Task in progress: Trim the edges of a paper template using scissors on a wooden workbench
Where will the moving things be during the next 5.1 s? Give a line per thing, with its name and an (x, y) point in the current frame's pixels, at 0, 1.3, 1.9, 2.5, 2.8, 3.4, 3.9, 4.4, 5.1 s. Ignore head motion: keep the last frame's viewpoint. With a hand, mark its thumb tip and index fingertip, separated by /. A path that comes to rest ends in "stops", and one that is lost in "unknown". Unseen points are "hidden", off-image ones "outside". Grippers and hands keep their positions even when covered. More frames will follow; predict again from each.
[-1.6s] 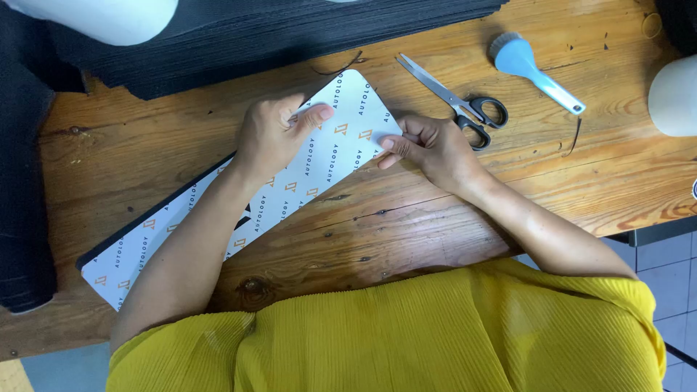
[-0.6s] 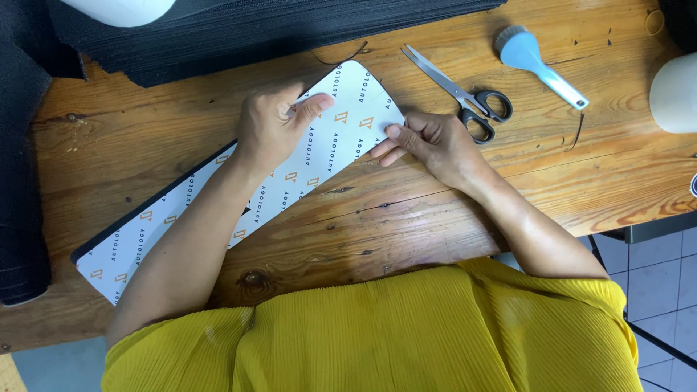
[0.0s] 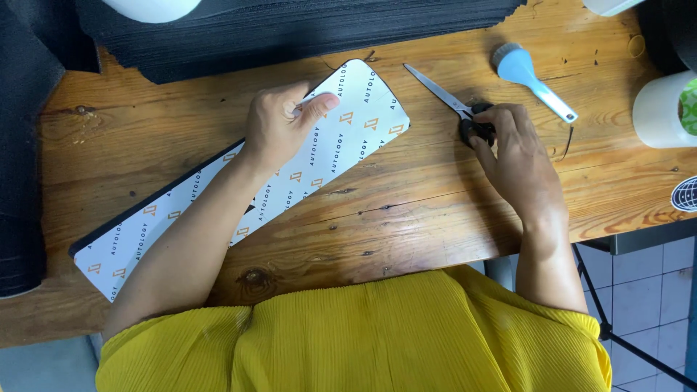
white printed paper template with black fabric backing: (242, 188) (224, 188) (221, 191) (222, 191) (222, 192) (223, 191) (223, 191) (225, 191) (242, 193)
black-handled scissors: (466, 114) (393, 145) (392, 143) (393, 140) (397, 140) (397, 138) (402, 140) (401, 143) (452, 119)
left hand: (332, 98)/(300, 119) (314, 88)/(273, 114) (315, 90)/(276, 113) (318, 90)/(275, 114) (318, 92)/(279, 114) (318, 91)/(279, 113) (321, 94)/(282, 114) (325, 98)/(283, 117) (310, 87)/(286, 114)
right hand: (474, 143)/(481, 121) (390, 187)/(372, 178) (388, 184)/(374, 175) (385, 179)/(374, 174) (386, 179)/(382, 175) (387, 178)/(385, 181) (389, 176)/(393, 186) (389, 179)/(393, 201) (467, 143)/(480, 122)

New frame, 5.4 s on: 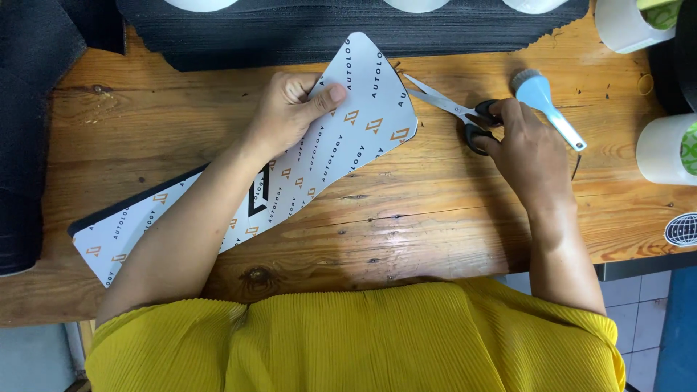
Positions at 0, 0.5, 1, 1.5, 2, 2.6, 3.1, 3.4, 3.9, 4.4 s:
white printed paper template with black fabric backing: (260, 189) (269, 201) (297, 202) (356, 159) (378, 147) (368, 165) (375, 167) (374, 155) (372, 150) (372, 149)
left hand: (343, 90)/(313, 114) (380, 119)/(342, 131) (407, 153)/(378, 150) (309, 165)/(263, 155) (242, 160)/(218, 160) (208, 181)/(200, 151) (216, 175)/(205, 150) (208, 157)/(176, 192) (196, 140)/(196, 141) (189, 142)/(194, 140)
right hand: (479, 141)/(496, 112) (495, 112)/(497, 110) (454, 144)/(445, 150) (543, 110)/(538, 102) (576, 140)/(573, 131) (527, 157)/(521, 151) (533, 159)/(529, 146) (530, 158)/(524, 148) stops

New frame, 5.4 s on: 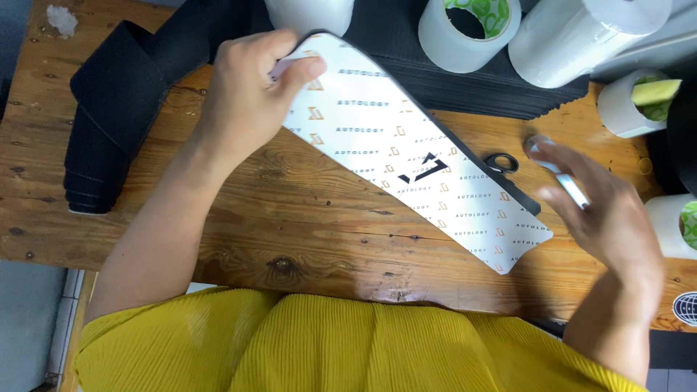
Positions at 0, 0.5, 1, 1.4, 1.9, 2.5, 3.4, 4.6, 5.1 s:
white printed paper template with black fabric backing: (421, 167) (434, 179) (384, 127) (358, 143) (358, 136) (355, 143) (349, 139) (350, 140) (357, 138)
left hand: (318, 57)/(284, 80) (314, 39)/(286, 71) (173, 75)/(179, 78) (198, 101)/(196, 101) (207, 87)/(202, 89) (206, 93)/(201, 97) (197, 83)/(192, 89) (197, 85)/(189, 91) (202, 83)/(195, 87)
right hand: (540, 191)/(539, 150) (473, 194)/(473, 159) (542, 155)/(555, 152) (494, 175)/(496, 164) (489, 181)/(488, 167) (502, 181)/(502, 179) (497, 188)/(502, 190) (501, 188)/(508, 188) (514, 180)/(513, 194)

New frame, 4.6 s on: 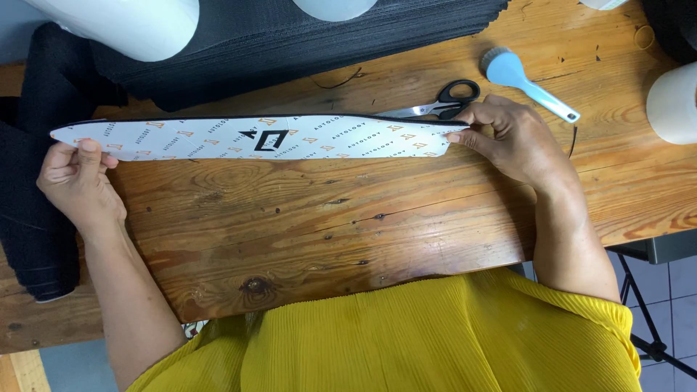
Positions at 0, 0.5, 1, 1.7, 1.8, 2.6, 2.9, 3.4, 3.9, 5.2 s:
white printed paper template with black fabric backing: (268, 138) (270, 136) (272, 136) (276, 137) (275, 140) (276, 138) (272, 134) (263, 129) (257, 126) (254, 124)
left hand: (90, 136)/(90, 143) (91, 134)/(91, 137) (92, 134)/(90, 136) (99, 139)/(100, 141) (107, 144)/(107, 149) (104, 134)/(103, 145) (94, 139)/(97, 150) (83, 140)/(85, 148) (81, 139)/(83, 137) (75, 136)/(75, 142)
right hand: (453, 136)/(461, 134) (459, 127)/(465, 142) (465, 126)/(464, 142) (470, 120)/(480, 141) (465, 118)/(487, 136) (461, 130)/(459, 128) (457, 124)/(457, 124) (448, 105)/(455, 114) (443, 102)/(445, 110) (438, 115)/(438, 128)

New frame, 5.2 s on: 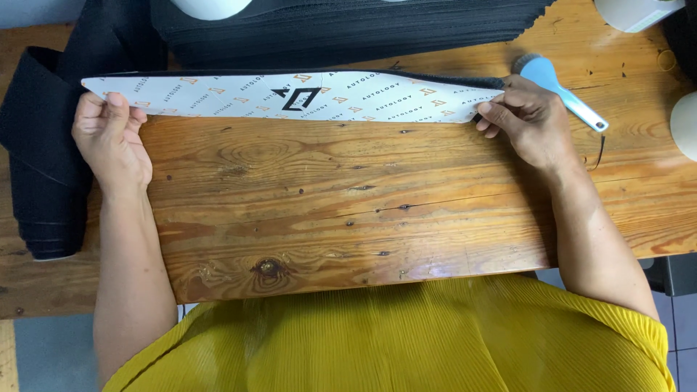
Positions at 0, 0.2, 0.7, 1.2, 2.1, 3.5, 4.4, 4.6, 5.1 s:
white printed paper template with black fabric backing: (298, 97) (296, 98) (296, 97) (296, 110) (303, 105) (302, 109) (310, 111) (319, 110) (331, 111)
left hand: (118, 91)/(116, 98) (114, 90)/(113, 95) (115, 90)/(114, 95) (116, 97)/(112, 100) (122, 93)/(126, 98) (121, 94)/(125, 100) (130, 97)/(132, 99) (139, 99)/(140, 102) (161, 104)/(160, 104)
right hand: (480, 105)/(478, 119) (479, 105)/(479, 122) (485, 100)/(488, 115) (492, 98)/(481, 80) (501, 86)/(504, 99) (502, 95)/(501, 100) (505, 96)/(505, 103) (513, 88)/(510, 92) (519, 82)/(519, 90)

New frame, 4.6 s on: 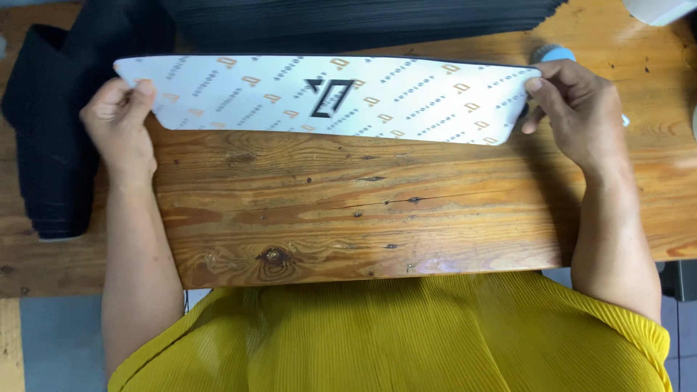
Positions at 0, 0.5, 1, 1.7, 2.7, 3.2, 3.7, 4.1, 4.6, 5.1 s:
black-handled scissors: (513, 112) (513, 112) (513, 112) (513, 112) (519, 110) (509, 82) (594, 52) stops
left hand: (148, 81)/(148, 83) (169, 86)/(168, 86) (163, 85)/(161, 85) (159, 86)/(153, 93) (171, 90)/(168, 97) (169, 93)/(164, 103) (166, 90)/(161, 95) (156, 89)/(151, 94) (155, 93)/(154, 84) (149, 93)/(145, 95)
right hand: (532, 79)/(528, 83) (538, 74)/(538, 82) (521, 78)/(513, 81) (511, 88)/(522, 108) (518, 103)/(495, 92) (533, 106)/(511, 84) (501, 97)/(499, 97) (506, 88)/(513, 105) (532, 71)/(538, 96) (536, 75)/(540, 89)

